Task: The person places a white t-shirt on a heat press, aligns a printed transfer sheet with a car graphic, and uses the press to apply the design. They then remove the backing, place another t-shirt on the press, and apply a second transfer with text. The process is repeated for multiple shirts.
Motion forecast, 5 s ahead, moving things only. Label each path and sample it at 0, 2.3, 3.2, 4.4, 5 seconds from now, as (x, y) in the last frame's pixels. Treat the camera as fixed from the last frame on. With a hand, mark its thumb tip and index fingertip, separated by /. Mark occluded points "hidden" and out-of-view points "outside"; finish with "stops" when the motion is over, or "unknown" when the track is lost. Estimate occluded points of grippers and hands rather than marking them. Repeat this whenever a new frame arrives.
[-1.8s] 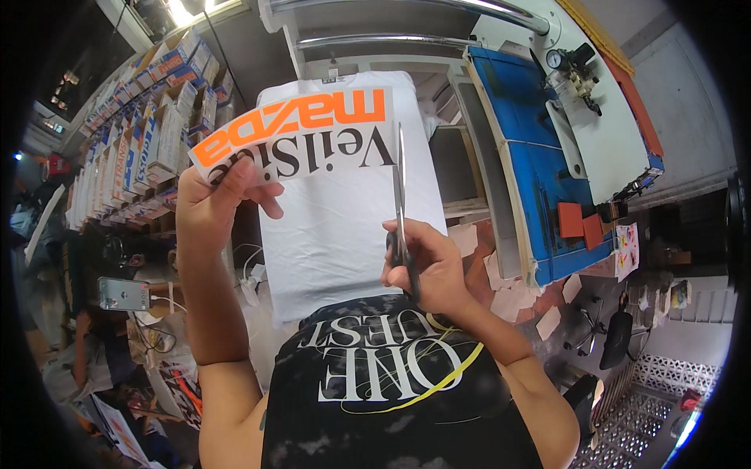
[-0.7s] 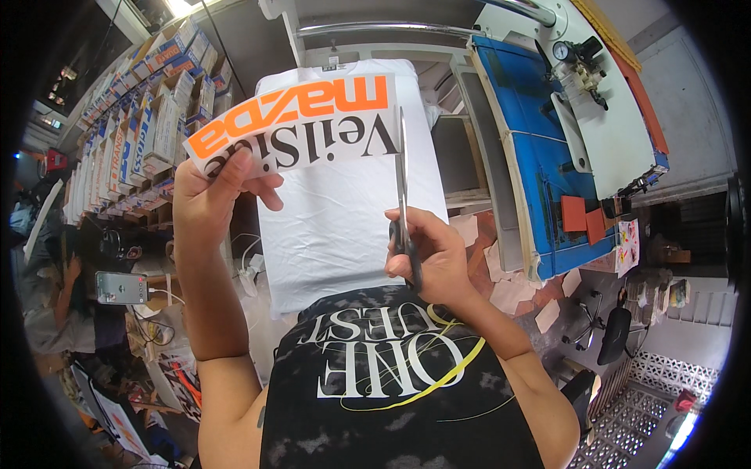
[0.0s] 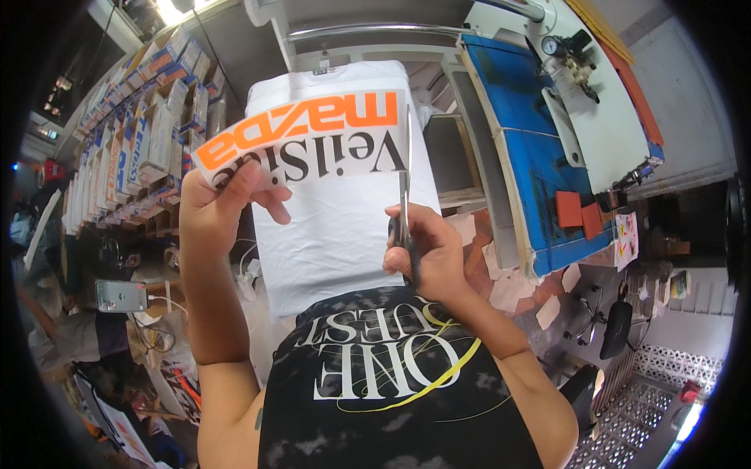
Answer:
VeilSide Mazda transfer sheet: (307, 136) (280, 214) (294, 197) (328, 190) (442, 195)
black-handled scissors: (406, 205) (371, 261) (382, 251) (404, 257) (458, 277)
left hand: (247, 162)/(264, 147) (306, 178)/(305, 172) (326, 163)/(322, 162) (370, 155)/(365, 159) (487, 181)/(476, 180)
right hand: (375, 259)/(385, 213) (353, 316)/(354, 264) (360, 305)/(364, 259) (376, 306)/(385, 267) (422, 315)/(441, 281)

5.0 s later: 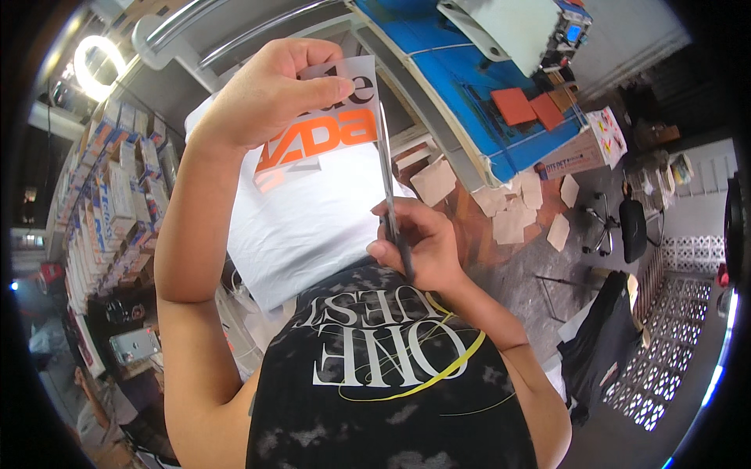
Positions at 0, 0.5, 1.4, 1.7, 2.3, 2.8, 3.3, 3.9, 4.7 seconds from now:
VeilSide Mazda transfer sheet: (312, 122) (371, 114) (394, 129) (417, 149) (333, 233) (351, 246) (289, 168) (256, 118) (262, 121)
black-handled scissors: (390, 202) (422, 202) (437, 196) (455, 196) outside hidden hidden hidden hidden
left hand: (348, 89)/(343, 96) (413, 89)/(399, 96) (435, 108)/(420, 111) (459, 134)/(445, 135) (366, 220)/(360, 213) (363, 241)/(349, 238) (258, 186)/(252, 180) (258, 158)/(242, 141) (242, 125)/(242, 107)
right hand: (364, 252)/(375, 213) (390, 245)/(403, 215) (402, 237)/(416, 210) (420, 228)/(433, 207) (568, 11)/(566, 4) (368, 229)/(352, 203) (324, 143)/(324, 142) (289, 132)/(290, 111) (292, 130)/(291, 115)

